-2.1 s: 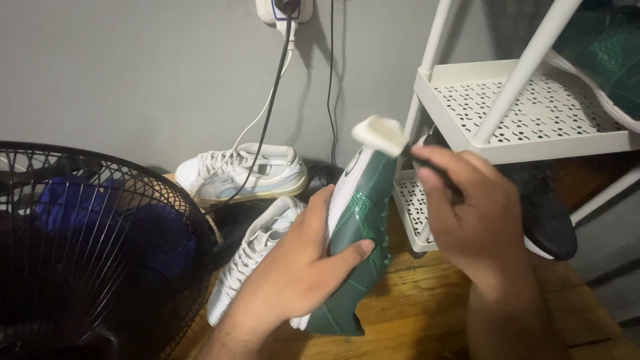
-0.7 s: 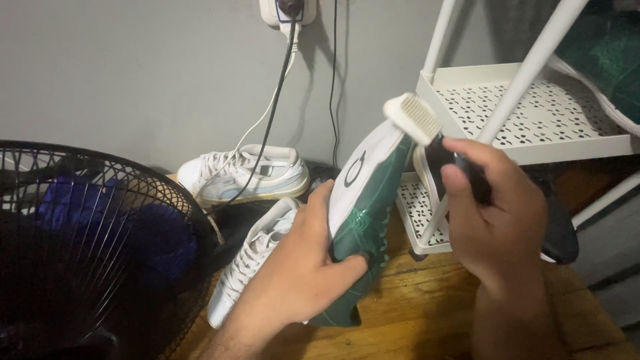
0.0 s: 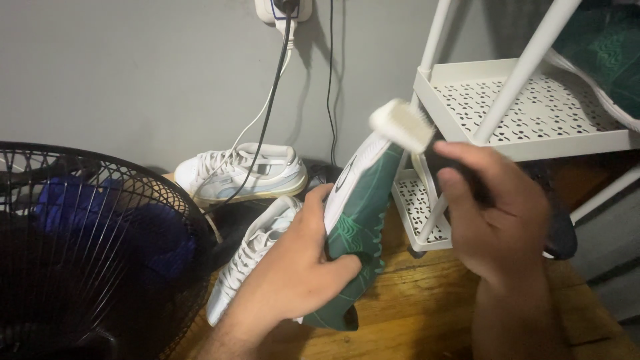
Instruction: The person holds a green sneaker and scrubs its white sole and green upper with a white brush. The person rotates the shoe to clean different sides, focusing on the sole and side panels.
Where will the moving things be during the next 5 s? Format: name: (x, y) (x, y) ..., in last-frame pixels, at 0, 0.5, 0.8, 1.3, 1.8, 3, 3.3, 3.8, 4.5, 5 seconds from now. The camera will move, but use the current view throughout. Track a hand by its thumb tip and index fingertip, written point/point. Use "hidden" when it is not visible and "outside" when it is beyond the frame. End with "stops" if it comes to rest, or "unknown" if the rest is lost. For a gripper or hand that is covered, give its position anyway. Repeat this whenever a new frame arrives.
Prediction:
green sneaker with white sole: (354, 222) (356, 221) (356, 221) (350, 216) (354, 218) (366, 221) (367, 219) (358, 223) (357, 210) (356, 208)
white brush with black handle: (428, 146) (435, 138) (433, 137) (396, 168) (402, 159) (446, 145) (443, 143) (426, 181) (423, 178) (409, 215)
left hand: (352, 259)/(339, 190) (354, 257)/(342, 194) (356, 253)/(336, 187) (359, 243)/(329, 184) (362, 241)/(338, 187) (369, 251)/(345, 179) (390, 269)/(337, 176) (374, 245)/(351, 169) (372, 241)/(332, 166) (370, 239)/(330, 165)
right hand: (449, 170)/(442, 149) (454, 162)/(450, 141) (452, 161)/(446, 141) (415, 188)/(405, 169) (423, 179)/(414, 159) (388, 198)/(426, 182) (379, 195)/(415, 180) (449, 171)/(461, 201) (448, 183)/(452, 188) (434, 212)/(448, 211)

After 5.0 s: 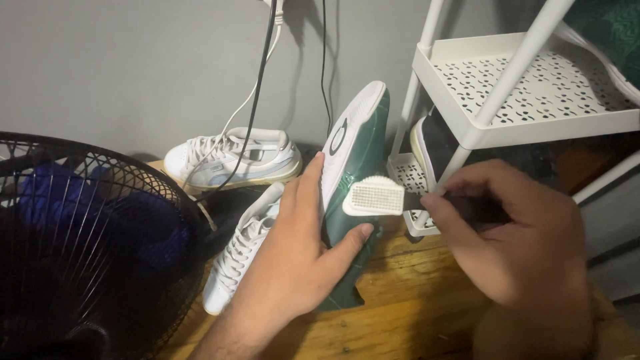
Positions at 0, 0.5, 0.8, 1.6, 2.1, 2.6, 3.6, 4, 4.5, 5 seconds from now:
green sneaker with white sole: (350, 195) (358, 212) (357, 212) (355, 207) (355, 207) (355, 207) (354, 214) (361, 230) (317, 190) (339, 145)
white brush with black handle: (405, 201) (394, 169) (395, 161) (417, 126) (384, 161) (417, 121) (413, 221) (369, 233) (390, 178) (431, 176)
left hand: (364, 227)/(322, 150) (369, 236)/(349, 162) (367, 235)/(343, 161) (363, 227)/(334, 162) (365, 229)/(342, 163) (363, 227)/(336, 162) (341, 281)/(338, 182) (336, 283)/(353, 205) (321, 187)/(272, 149) (430, 299)/(351, 162)
right hand: (431, 198)/(445, 197) (416, 184)/(425, 172) (416, 175)/(426, 159) (439, 157)/(436, 146) (411, 183)/(406, 166) (440, 150)/(443, 131) (399, 243)/(437, 200) (395, 267)/(399, 218) (371, 207)/(372, 193) (377, 189)/(384, 188)

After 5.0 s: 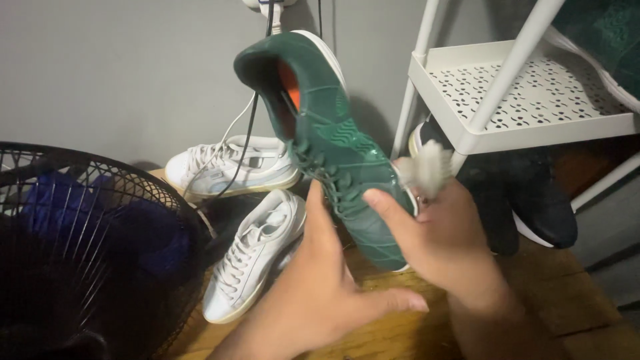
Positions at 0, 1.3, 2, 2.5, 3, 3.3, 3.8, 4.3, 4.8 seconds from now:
green sneaker with white sole: (335, 150) (324, 144) (335, 145) (331, 147) (318, 150) (323, 150) (326, 145) (318, 139) (312, 140)
white brush with black handle: (426, 180) (388, 158) (376, 176) (384, 154) (384, 140) (389, 132) (377, 167) (381, 158) (391, 136)
left hand: (423, 302)/(346, 166) (336, 232)/(315, 167) (338, 240)/(318, 168) (340, 238)/(327, 176) (332, 224)/(315, 162) (336, 228)/(317, 165) (341, 234)/(317, 137) (339, 231)/(309, 133) (337, 223)/(306, 132)
right hand: (373, 193)/(380, 192) (408, 171)/(406, 181) (400, 189)/(393, 188) (408, 176)/(403, 162) (406, 163)/(401, 160) (411, 155)/(408, 149) (401, 181)/(390, 182) (403, 179)/(397, 164) (416, 161)/(407, 146)

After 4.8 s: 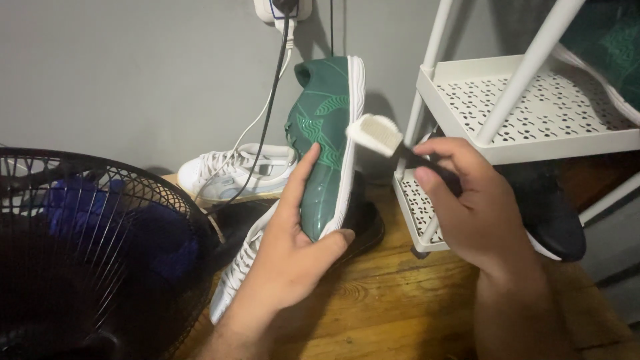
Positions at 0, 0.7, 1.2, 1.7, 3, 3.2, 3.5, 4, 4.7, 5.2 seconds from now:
green sneaker with white sole: (324, 152) (332, 155) (328, 153) (333, 154) (334, 155) (333, 154) (334, 155) (334, 156) (339, 156) (340, 156)
white brush with black handle: (399, 149) (385, 172) (401, 147) (386, 170) (388, 164) (382, 177) (386, 171) (402, 144) (404, 149) (414, 142)
left hand: (346, 233)/(318, 144) (347, 244)/(325, 149) (344, 240)/(320, 147) (346, 244)/(322, 148) (349, 245)/(324, 147) (349, 243)/(323, 147) (352, 244)/(325, 148) (351, 245)/(326, 148) (353, 250)/(330, 150) (353, 254)/(330, 151)
right hand: (424, 174)/(415, 159) (411, 193)/(397, 179) (426, 171)/(416, 156) (412, 190)/(395, 177) (412, 185)/(392, 176) (411, 196)/(395, 177) (412, 191)/(396, 169) (425, 167)/(415, 146) (430, 176)/(418, 156) (436, 166)/(426, 148)

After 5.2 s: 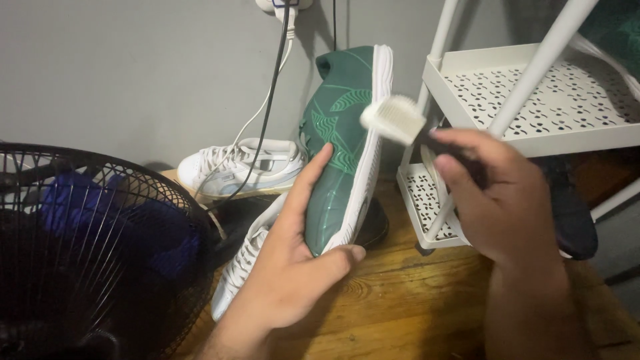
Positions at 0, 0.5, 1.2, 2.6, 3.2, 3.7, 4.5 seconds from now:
green sneaker with white sole: (343, 150) (347, 152) (350, 154) (347, 157) (348, 155) (357, 157) (354, 155)
white brush with black handle: (421, 135) (414, 159) (427, 139) (414, 137) (420, 136) (457, 113) (447, 113)
left hand: (357, 253)/(333, 146) (357, 259)/(336, 148) (355, 261)/(335, 148) (357, 255)/(338, 148) (351, 260)/(336, 150) (352, 267)/(341, 153) (357, 268)/(340, 150)
right hand: (444, 160)/(434, 142) (439, 182)/(427, 160) (450, 165)/(440, 149) (436, 165)/(431, 150) (445, 161)/(439, 147) (483, 145)/(483, 122) (464, 147)/(456, 142)

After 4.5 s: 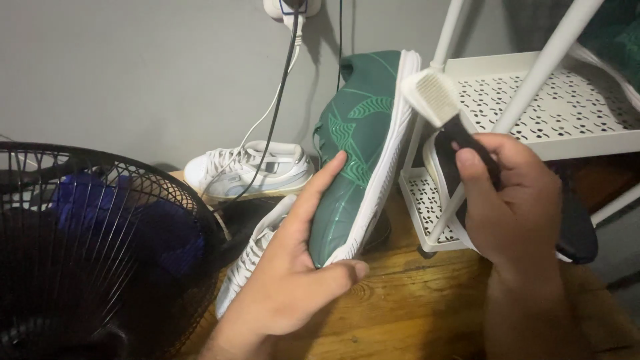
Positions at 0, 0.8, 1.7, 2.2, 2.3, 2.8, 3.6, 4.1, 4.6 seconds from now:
green sneaker with white sole: (360, 160) (355, 197) (341, 231) (343, 235) (341, 234) (337, 231) (337, 225) stops
white brush with black handle: (450, 120) (423, 153) (401, 187) (410, 151) (404, 171) (403, 173) (411, 168) (406, 177) (412, 190)
left hand: (362, 270)/(346, 155) (395, 271)/(294, 144) (334, 201)/(322, 195) (334, 199)/(324, 204) (334, 199)/(320, 210) (324, 195)/(307, 219) (327, 199)/(308, 219) (324, 197)/(311, 217) (319, 195)/(316, 211)
right hand: (466, 153)/(459, 148) (372, 230)/(406, 193) (412, 201)/(431, 216) (436, 175)/(434, 161) (430, 188)/(423, 179) (429, 186)/(426, 172) (436, 180)/(436, 167) (432, 186)/(430, 176) (434, 196)/(437, 182)

